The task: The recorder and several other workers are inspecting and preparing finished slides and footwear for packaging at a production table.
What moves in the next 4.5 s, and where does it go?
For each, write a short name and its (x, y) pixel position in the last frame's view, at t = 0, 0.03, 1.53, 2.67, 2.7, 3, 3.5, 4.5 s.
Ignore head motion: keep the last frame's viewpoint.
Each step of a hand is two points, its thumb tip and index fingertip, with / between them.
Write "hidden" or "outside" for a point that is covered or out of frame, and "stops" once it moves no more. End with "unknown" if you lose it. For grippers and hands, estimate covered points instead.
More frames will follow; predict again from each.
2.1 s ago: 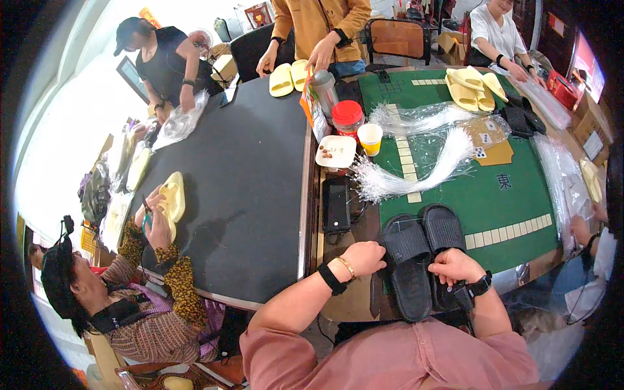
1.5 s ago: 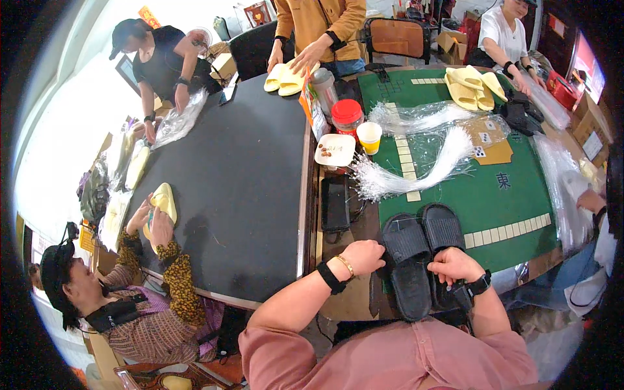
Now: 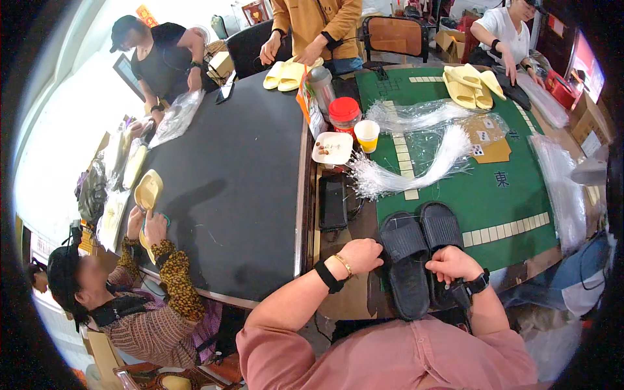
left hand: (380, 263)/(372, 256) (380, 263)/(372, 256) (377, 257)/(369, 253) (392, 258)/(389, 227) (392, 258)/(390, 227) (391, 258)/(389, 228) (384, 259)/(385, 228) (389, 252)/(386, 224)
right hand: (428, 265)/(435, 274) (428, 265)/(435, 273) (424, 265)/(436, 273) (416, 266)/(423, 268) (416, 266)/(423, 268) (417, 269)/(424, 271) (476, 367)/outside (583, 313)/(582, 305)

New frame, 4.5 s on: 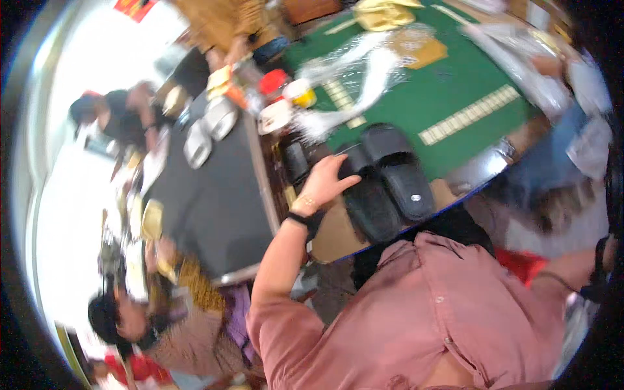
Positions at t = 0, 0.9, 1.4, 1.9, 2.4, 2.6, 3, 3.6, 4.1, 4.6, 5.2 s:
black slide sandal: (367, 193) (368, 191) (363, 177) stops
black slide sandal: (400, 171) (399, 166) (392, 154) stops
left hand: (355, 180)/(343, 158) (364, 198)/(334, 183) (355, 190)/(330, 170) (303, 130)/(318, 123) (316, 143)/(329, 134) (307, 139)/(343, 113) (230, 179)/(305, 107) (99, 89)/(214, 1) (177, 335)/(503, 266) (215, 360)/(465, 320) (242, 383)/(504, 320)
right hand: (601, 165)/(595, 157) (419, 171)/(415, 143) (413, 159)/(409, 130) (382, 120)/(384, 97) (354, 141)/(357, 137) stops

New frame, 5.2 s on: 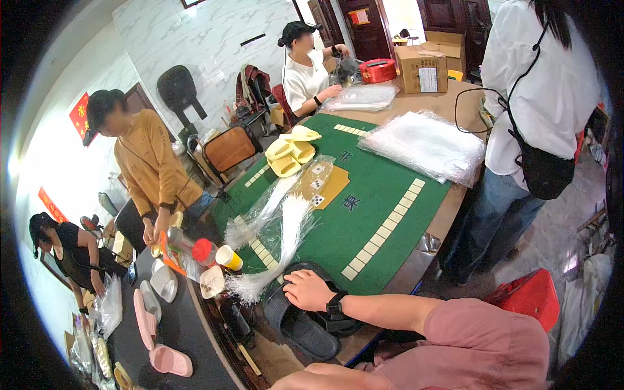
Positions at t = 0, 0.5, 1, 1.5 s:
left hand: outside outside outside/(291, 382) (190, 304)/(197, 300)

